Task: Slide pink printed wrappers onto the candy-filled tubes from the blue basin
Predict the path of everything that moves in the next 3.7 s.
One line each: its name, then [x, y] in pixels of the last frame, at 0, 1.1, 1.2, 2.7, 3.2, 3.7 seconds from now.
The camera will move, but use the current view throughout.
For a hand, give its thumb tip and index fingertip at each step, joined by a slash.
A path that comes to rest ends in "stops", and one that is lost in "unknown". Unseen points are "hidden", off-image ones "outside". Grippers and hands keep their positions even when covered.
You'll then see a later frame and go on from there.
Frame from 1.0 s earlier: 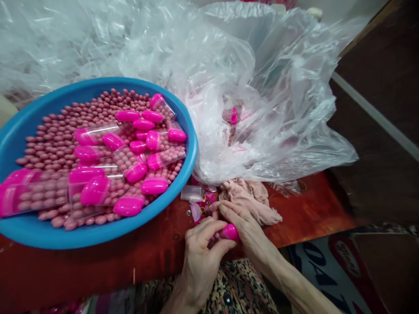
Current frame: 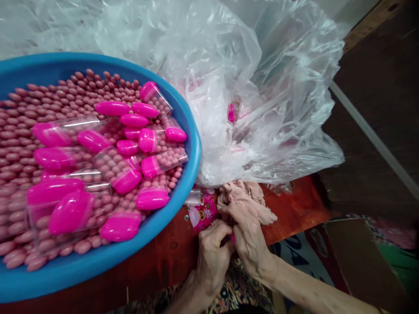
candy-filled clear tube with pink cap: [230, 238] [231, 235] [230, 237] [180, 281] [71, 192] [92, 182]
left hand: [232, 233]/[237, 245] [238, 238]/[236, 230] [238, 238]/[228, 219] [202, 307]/[171, 273] [110, 192]/[103, 194] [171, 309]/[193, 302]
right hand: [233, 222]/[220, 223] [264, 204]/[250, 194] [253, 209]/[250, 197] unknown

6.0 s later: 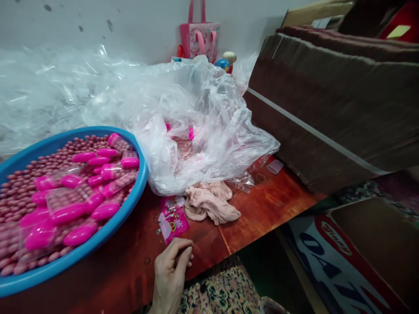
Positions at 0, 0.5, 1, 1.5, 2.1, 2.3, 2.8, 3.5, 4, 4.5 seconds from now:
crumpled pale pink cloth: [211, 202] [203, 201] [218, 216] [220, 214] [229, 199] [223, 209] stops
pink printed wrapper: hidden hidden hidden hidden hidden hidden hidden [145, 233] [137, 245] [147, 240]
pink printed wrapper: [173, 221] [173, 221] [173, 221] [173, 221] [173, 221] [173, 221] [170, 230] [173, 234] stops
left hand: [189, 248]/[194, 248] [192, 239]/[189, 230] [198, 200]/[207, 201] [216, 206]/[228, 199] [154, 236]/[158, 230] [159, 225]/[158, 214] [161, 234]/[158, 225] [149, 232]/[143, 228] [139, 243]/[130, 237] [154, 239]/[151, 233]

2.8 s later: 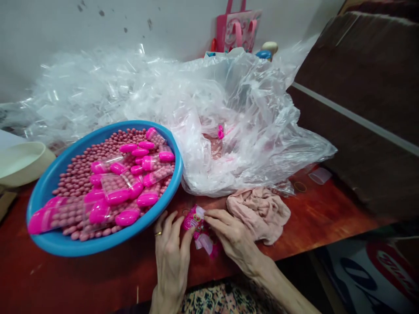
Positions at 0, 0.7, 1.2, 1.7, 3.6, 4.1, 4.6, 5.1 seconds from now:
pink printed wrapper: hidden [176, 225] [168, 234] [177, 232] [169, 236] stops
pink printed wrapper: [198, 227] [200, 230] [200, 228] [201, 229] [193, 241] [200, 227] [197, 237] [197, 233]
left hand: [189, 229]/[186, 219] [179, 224]/[172, 220] [169, 233]/[161, 226] [183, 232]/[179, 226] unknown
right hand: [215, 224]/[201, 220] [217, 225]/[208, 220] [218, 222]/[211, 216] [219, 225]/[212, 226] [185, 220]/[182, 236] [181, 221]/[180, 232] [194, 211]/[197, 232] [198, 206]/[209, 223]

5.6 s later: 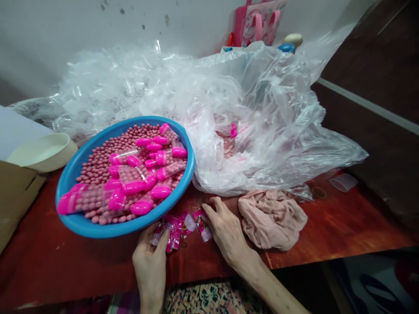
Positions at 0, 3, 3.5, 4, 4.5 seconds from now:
pink printed wrapper: [200, 222] [210, 249] [197, 235] [203, 231] [213, 221]
left hand: [168, 229]/[162, 224] [191, 220]/[196, 214] [190, 210]/[200, 220] [193, 207]/[202, 210] [211, 214]/[212, 221]
right hand: [209, 213]/[201, 210] [186, 224]/[200, 237] [194, 223]/[192, 235] [198, 208]/[203, 226] [219, 192]/[219, 212]

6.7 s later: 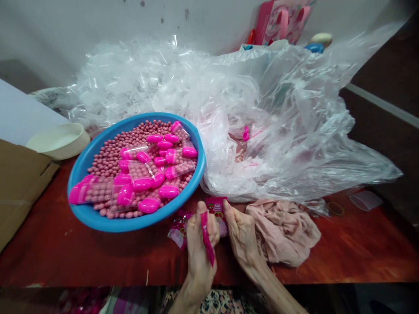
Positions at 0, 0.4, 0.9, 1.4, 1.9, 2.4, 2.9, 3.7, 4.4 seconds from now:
pink printed wrapper: [179, 228] [179, 228] [179, 228] [179, 228] [179, 225] [180, 223] [183, 230] [192, 233] [203, 246]
pink printed wrapper: [207, 235] [204, 222] [208, 223] [209, 220] [208, 218] [213, 217] stops
left hand: [194, 206]/[210, 233] [198, 203]/[198, 212] [203, 205]/[204, 220] [196, 202]/[199, 206] [188, 203]/[195, 207] [205, 218]/[209, 216] [170, 225]/[168, 220] [182, 241]/[184, 249] [207, 244]/[203, 251]

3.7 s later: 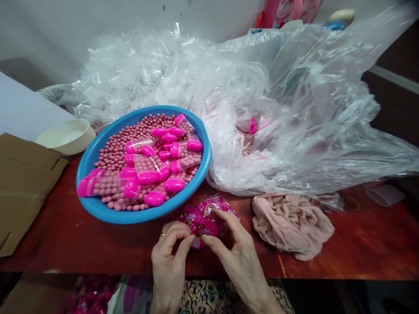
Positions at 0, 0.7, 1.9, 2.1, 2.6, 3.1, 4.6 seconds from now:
candy-filled clear tube with pink cap: [185, 163] [185, 163] [185, 163] [185, 163] [185, 163] [185, 163] [221, 260]
pink printed wrapper: [199, 227] [210, 240] [207, 235] [207, 233] [205, 232] [200, 229] [197, 226]
left hand: [190, 234]/[191, 242] [215, 238]/[210, 245] [205, 230]/[199, 227] [205, 228]/[198, 223] [199, 222]/[197, 218] [198, 226]/[195, 219] [188, 223]/[187, 215]
right hand: [210, 229]/[213, 216] [218, 227]/[213, 234] [209, 238]/[212, 243] [215, 228]/[212, 240] [212, 231]/[209, 237] [210, 230]/[208, 242] [228, 269]/[221, 247]

